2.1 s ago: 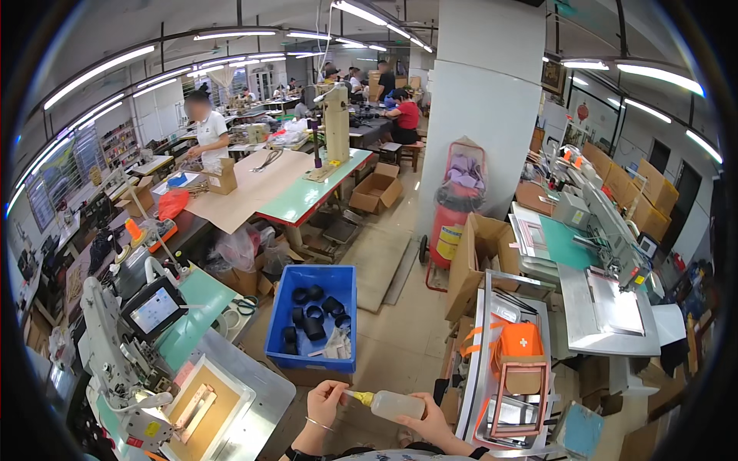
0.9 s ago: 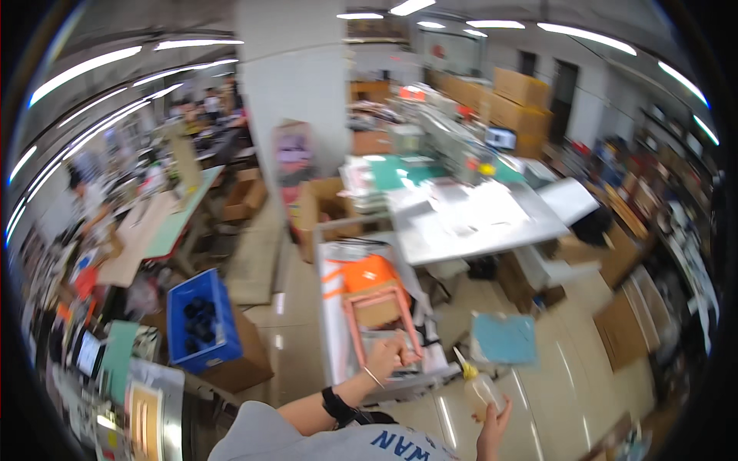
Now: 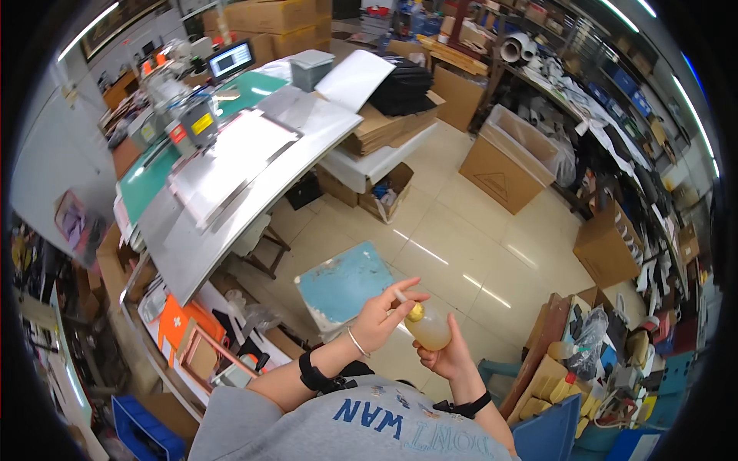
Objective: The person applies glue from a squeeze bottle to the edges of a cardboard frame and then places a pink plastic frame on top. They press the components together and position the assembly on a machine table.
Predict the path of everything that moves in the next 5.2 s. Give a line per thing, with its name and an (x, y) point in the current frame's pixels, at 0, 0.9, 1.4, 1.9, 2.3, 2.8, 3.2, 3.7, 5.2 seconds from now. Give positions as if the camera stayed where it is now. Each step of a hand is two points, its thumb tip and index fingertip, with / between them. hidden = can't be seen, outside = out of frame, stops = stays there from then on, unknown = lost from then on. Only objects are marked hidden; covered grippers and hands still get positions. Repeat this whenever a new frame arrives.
glue squeeze bottle with yellow cap: (428, 328) (459, 188) (533, 74) (421, 51) (345, 102) (314, 109) (268, 108) (239, 143) (283, 127)
stool with worn blue seat: (345, 286) (345, 286) (345, 286) (345, 286) (345, 286) (345, 286) (345, 286) (351, 297) (346, 314)
left hand: (409, 304)/(416, 281) (410, 185)/(414, 184) (380, 160)/(381, 162) (341, 183)/(335, 182) (356, 119)/(326, 111) (332, 117)/(299, 116) (313, 282)/(305, 299) (359, 310)/(379, 327) (280, 308)/(280, 312)
right hand: (453, 314)/(417, 325) (471, 194)/(467, 180) (519, 68)/(503, 64) (429, 46)/(425, 36) (346, 96)/(333, 88) (325, 109)/(301, 111) (269, 102)/(260, 107) (236, 140)/(242, 145) (280, 126)/(268, 126)

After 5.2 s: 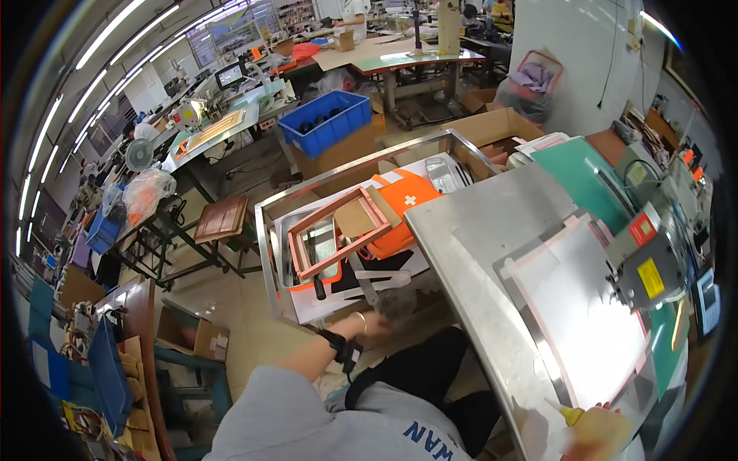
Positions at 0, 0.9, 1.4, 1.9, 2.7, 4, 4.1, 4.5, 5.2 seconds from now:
glue squeeze bottle with yellow cap: (598, 430) outside (644, 440) hidden hidden (637, 367) (633, 381) (626, 401) (627, 386)
cardboard frame with pink rim: (340, 230) (331, 230) (334, 212) (302, 243) (503, 330) (518, 358) (519, 361) (524, 394) (526, 393)
left hand: (386, 335)/(384, 332) (332, 251)/(328, 246) (310, 246)/(307, 230) (251, 242)/(256, 221) (471, 267)/(476, 267) (446, 342)/(454, 327) (452, 344)/(458, 329) (460, 367)/(468, 356) (450, 371)/(461, 361)
right hand: (601, 429)/(614, 399) outside/(617, 434) unknown

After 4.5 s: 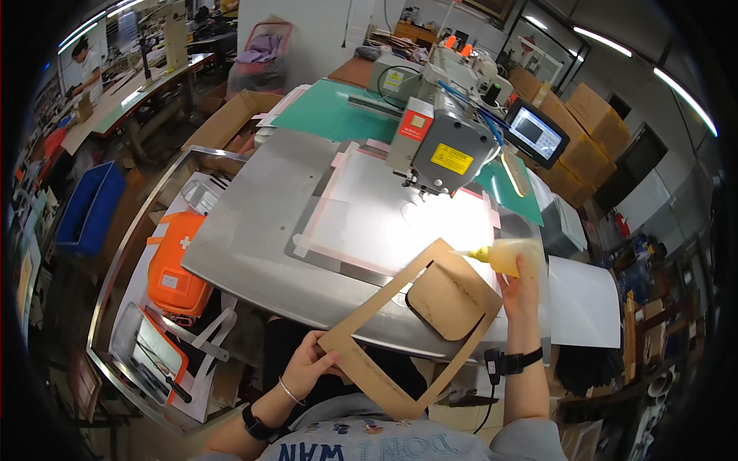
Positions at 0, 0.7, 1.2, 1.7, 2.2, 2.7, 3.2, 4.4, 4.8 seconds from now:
glue squeeze bottle with yellow cap: (511, 256) (499, 245) (494, 249) (455, 282) (476, 268) (479, 283) (434, 329) (463, 289) (448, 310)
left hand: (337, 353)/(334, 338) (333, 363)/(333, 346) (334, 364)/(334, 347) (335, 364)/(336, 346) (337, 364)/(337, 348) (336, 365)/(337, 350) (338, 371)/(342, 348) (340, 368)/(348, 352) (341, 369)/(349, 353)
right hand: (522, 256)/(519, 249) (509, 245)/(509, 239) (498, 249)/(497, 243) (474, 274)/(474, 264) (481, 272)/(484, 261) (481, 287)/(485, 276) (451, 324)/(455, 303) (461, 299)/(468, 286) (443, 323)/(455, 302)

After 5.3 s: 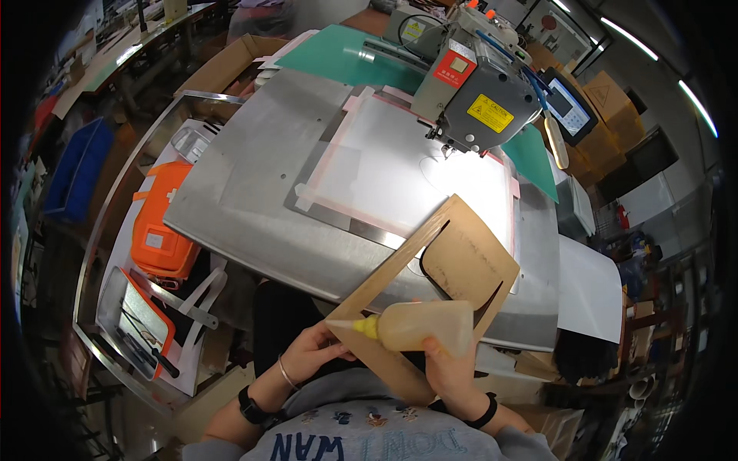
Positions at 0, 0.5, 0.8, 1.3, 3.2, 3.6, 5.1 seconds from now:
glue squeeze bottle with yellow cap: (422, 327) (451, 309) (435, 337) (465, 300) (434, 221) (411, 282) (601, 280)
cardboard frame with pink rim: (423, 295) (419, 297) (423, 297) (421, 297) (391, 314) (380, 320) (364, 274)
left hand: (346, 344)/(354, 325) (347, 345)/(356, 329) (346, 345)/(354, 328) (344, 346)/(350, 329) (307, 319)/(326, 315) (307, 317)/(326, 316) (259, 385)/(243, 365)
right hand: (432, 333)/(446, 298) (454, 324)/(467, 291) (448, 342)/(457, 307) (472, 308)/(480, 284) (457, 219)/(446, 196) (426, 287)/(427, 253) (609, 291)/(599, 266)

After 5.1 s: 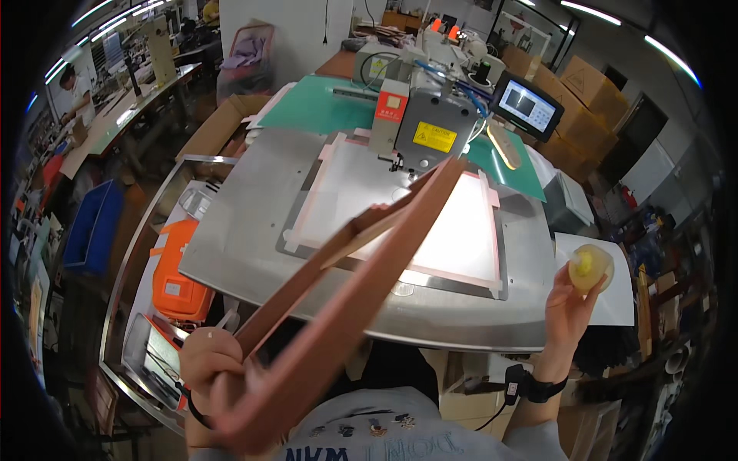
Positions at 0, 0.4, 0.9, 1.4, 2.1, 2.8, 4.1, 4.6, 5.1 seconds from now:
glue squeeze bottle with yellow cap: (589, 269) (528, 275) (485, 275) (484, 283) stops
cardboard frame with pink rim: (334, 294) (320, 310) (317, 307) (315, 306) stops
left hand: (253, 384)/(242, 370) (285, 388)/(264, 374) (259, 356)/(220, 326) (237, 336)/(226, 313) (216, 326)/(212, 311) (232, 330)/(217, 310) stops
right hand: (599, 278)/(584, 255) (545, 275)/(523, 262) (502, 273)/(481, 263) (499, 285)/(478, 272) stops

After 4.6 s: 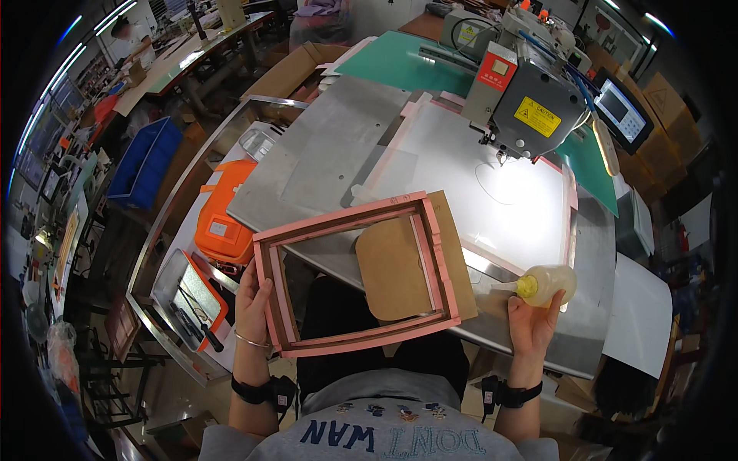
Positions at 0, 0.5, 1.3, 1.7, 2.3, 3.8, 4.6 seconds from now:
glue squeeze bottle with yellow cap: (547, 285) (546, 285) (563, 287) (568, 275) stops
cardboard frame with pink rim: (362, 274) (363, 274) (354, 276) (353, 271) (362, 278) (361, 277) (368, 289)
left hand: (269, 281)/(259, 258) (268, 280)/(258, 258) (253, 277)/(250, 259) (252, 280)/(260, 272) (268, 289)/(269, 270) (262, 300)/(257, 283) (255, 318)/(243, 289)
right hand: (562, 292)/(547, 271) (563, 292)/(547, 271) (564, 290)/(547, 277) (563, 291)/(542, 270) (417, 331)/(429, 308) (444, 310)/(452, 299) (466, 320)/(465, 317)

